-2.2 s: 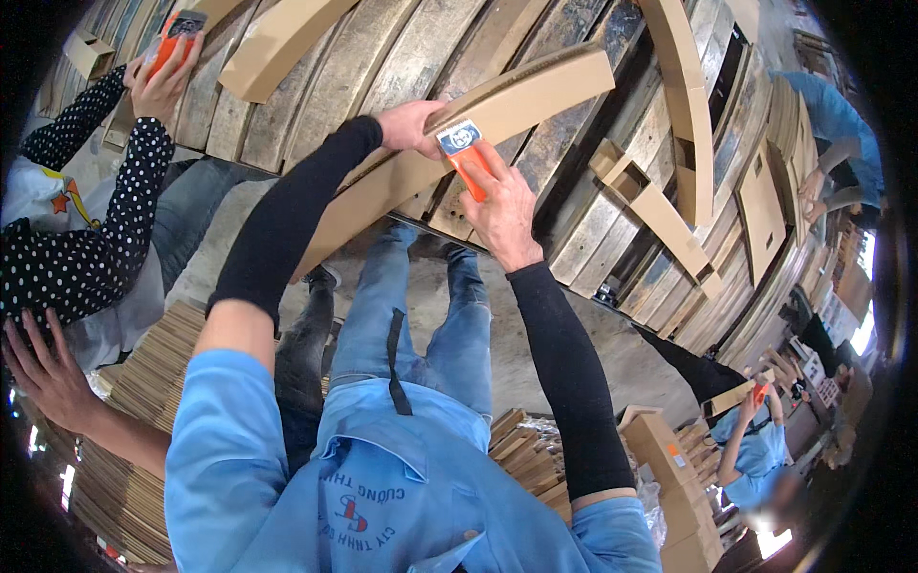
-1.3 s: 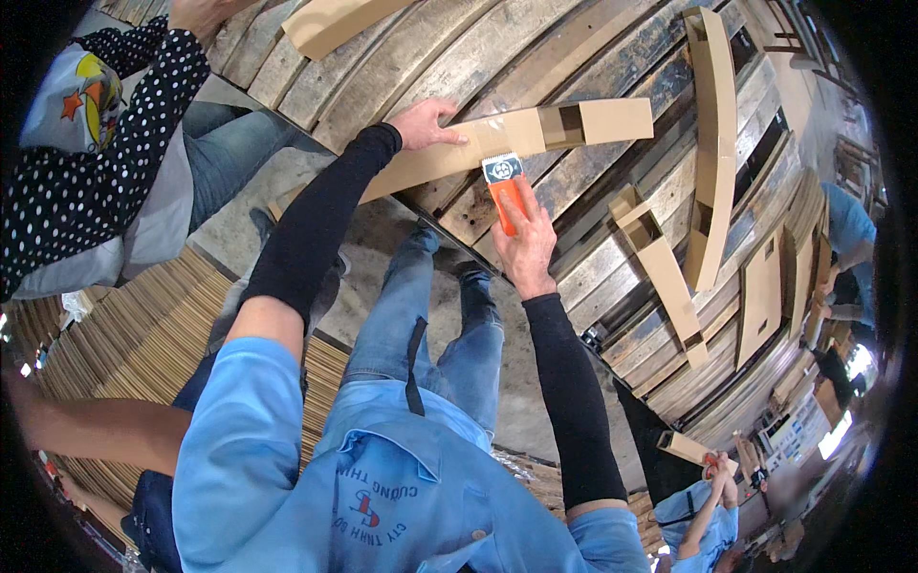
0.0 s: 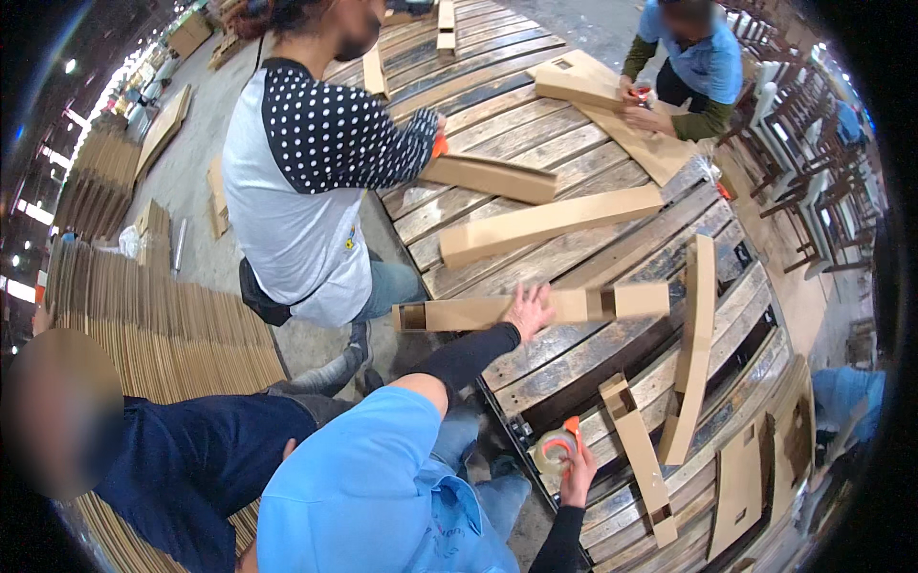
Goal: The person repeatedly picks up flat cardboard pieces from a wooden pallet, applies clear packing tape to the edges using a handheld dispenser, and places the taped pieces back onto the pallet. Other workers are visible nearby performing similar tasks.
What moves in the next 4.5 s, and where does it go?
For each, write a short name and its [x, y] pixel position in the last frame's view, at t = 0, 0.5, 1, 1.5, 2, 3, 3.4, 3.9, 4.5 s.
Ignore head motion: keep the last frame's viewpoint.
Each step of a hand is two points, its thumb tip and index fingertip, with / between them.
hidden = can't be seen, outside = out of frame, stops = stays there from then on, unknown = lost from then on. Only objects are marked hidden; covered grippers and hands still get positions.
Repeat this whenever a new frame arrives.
orange tape dispenser: [558, 448] [577, 513] [583, 562] [678, 498] [648, 503] [609, 549] [584, 559] [604, 556] hidden
folded cardboard sleeve: [640, 458] [640, 458] [641, 443] [681, 377] stops
creased cardboard piece with cutouts: hidden hidden hidden hidden [718, 500] [718, 500] [734, 492] [760, 513] outside
left hand: [532, 316]/[542, 301] [543, 414]/[560, 394] [613, 415]/[630, 413] [583, 421]/[601, 403] [543, 483]/[539, 465] [699, 464]/[712, 445] [696, 449]/[718, 437] [754, 449]/[755, 447] [576, 533]/[589, 535]
right hand: [570, 449]/[571, 435] [573, 527]/[575, 506] [587, 562]/[590, 550] [680, 498]/[684, 491] [647, 501]/[663, 490] [611, 546]/[615, 539] [586, 556]/[592, 550] [604, 556]/[609, 551] outside

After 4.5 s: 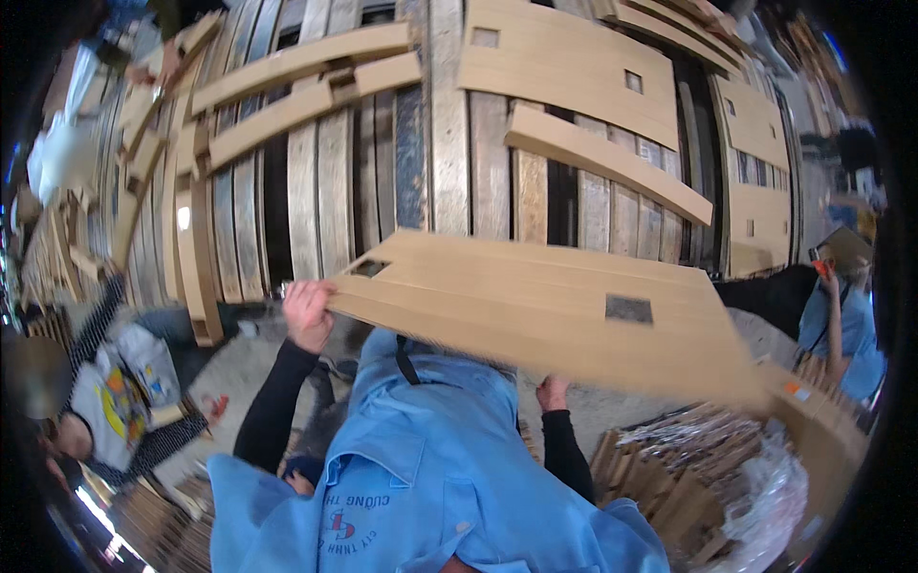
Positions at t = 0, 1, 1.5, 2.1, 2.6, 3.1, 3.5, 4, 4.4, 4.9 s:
orange tape dispenser: hidden [558, 368] [510, 305] [509, 311] [519, 308] [519, 298] [517, 297] [621, 269] [609, 212] [634, 200]
creased cardboard piece with cutouts: [542, 308] [468, 262] [474, 245] [486, 256] [503, 262] [515, 254] [529, 250] [567, 234] [581, 223] [581, 229]
left hand: [323, 305]/[330, 293] [385, 327]/[389, 322] [410, 288]/[407, 270] [433, 260]/[430, 244] [463, 304]/[438, 277] [474, 312]/[456, 296] [478, 313]/[468, 296] [550, 254]/[550, 250] [582, 240]/[576, 220] [590, 245]/[583, 228]
right hand: [563, 356]/[556, 347] [556, 361]/[559, 345] [519, 298]/[506, 280] [519, 306]/[507, 289] [521, 300]/[509, 285] [521, 287]/[508, 277] [520, 282]/[507, 272] [620, 262]/[619, 248] [612, 218]/[610, 208] [635, 208]/[634, 189]

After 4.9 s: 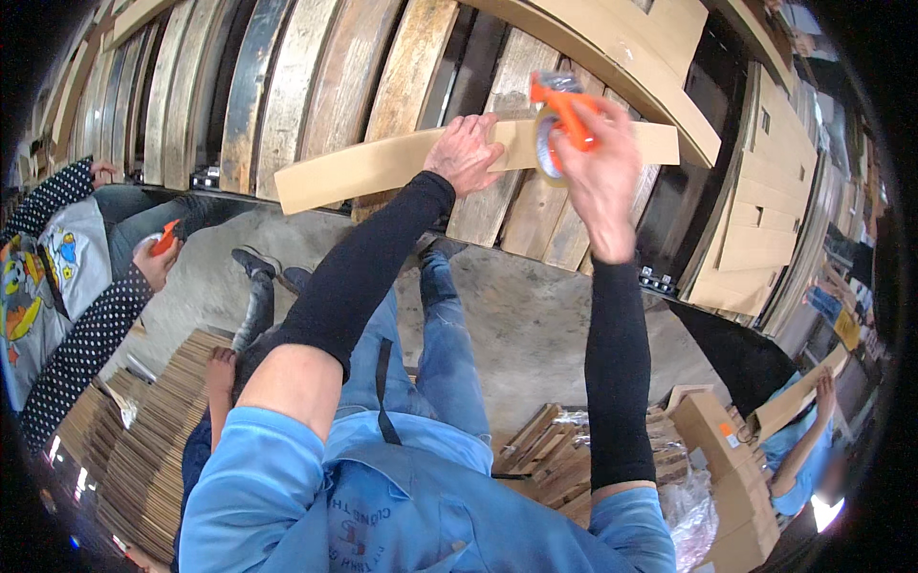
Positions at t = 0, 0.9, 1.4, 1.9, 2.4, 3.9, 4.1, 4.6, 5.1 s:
orange tape dispenser: [562, 123] [576, 156] [564, 212] [573, 217] [561, 234] [594, 243] [596, 263] [605, 269] [661, 371]
creased cardboard piece with cutouts: [480, 148] [499, 171] [498, 181] [509, 178] [518, 197] [560, 200] [562, 200] [561, 184] [568, 163]
left hand: [493, 174]/[489, 149] [508, 189]/[513, 153] [516, 200]/[520, 163] [535, 200]/[555, 161] [515, 217]/[519, 194] [549, 204]/[542, 195] [555, 209]/[542, 191] [553, 201]/[559, 173] [558, 245]/[565, 217]
right hand: [561, 136]/[568, 106] [574, 171]/[584, 147] [569, 218]/[568, 193] [571, 238]/[573, 211] [561, 262]/[561, 237] [591, 275]/[594, 248] [590, 288]/[593, 264] [612, 282]/[614, 257] [664, 376]/[661, 357]

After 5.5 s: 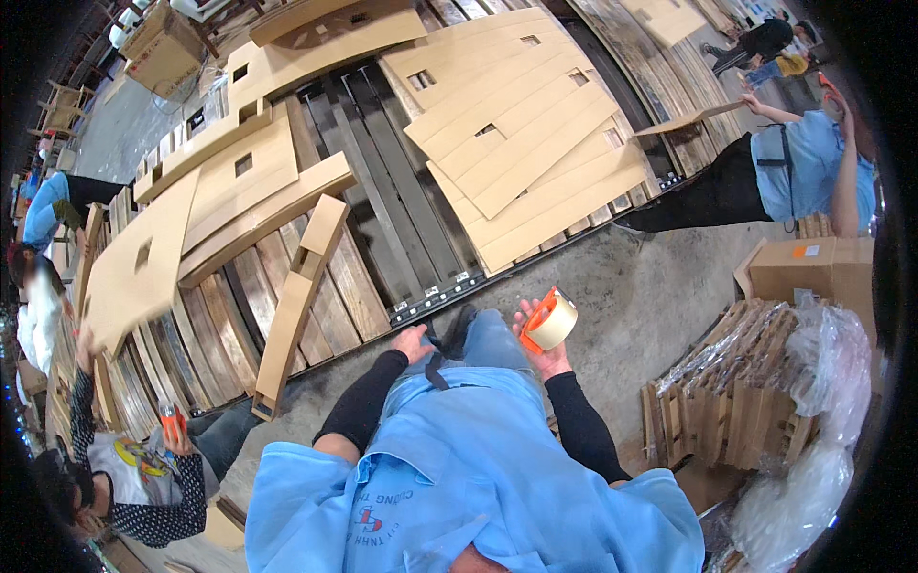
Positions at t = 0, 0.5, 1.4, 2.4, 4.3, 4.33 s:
orange tape dispenser: [548, 321] [566, 257] [610, 193] [615, 225] [589, 209] [589, 211]
flat cardboard sheet with cutouts: [519, 126] [519, 126] [531, 124] [501, 141] stops
left hand: [432, 348]/[423, 330] [456, 232]/[432, 237] [481, 169]/[462, 177] [553, 247]/[543, 249] [554, 246]/[553, 237] [554, 241]/[551, 229]
right hand: [548, 311]/[536, 302] [569, 247]/[558, 243] [611, 184]/[603, 188] [614, 219]/[606, 215] [585, 207]/[580, 200] [585, 205]/[580, 198]

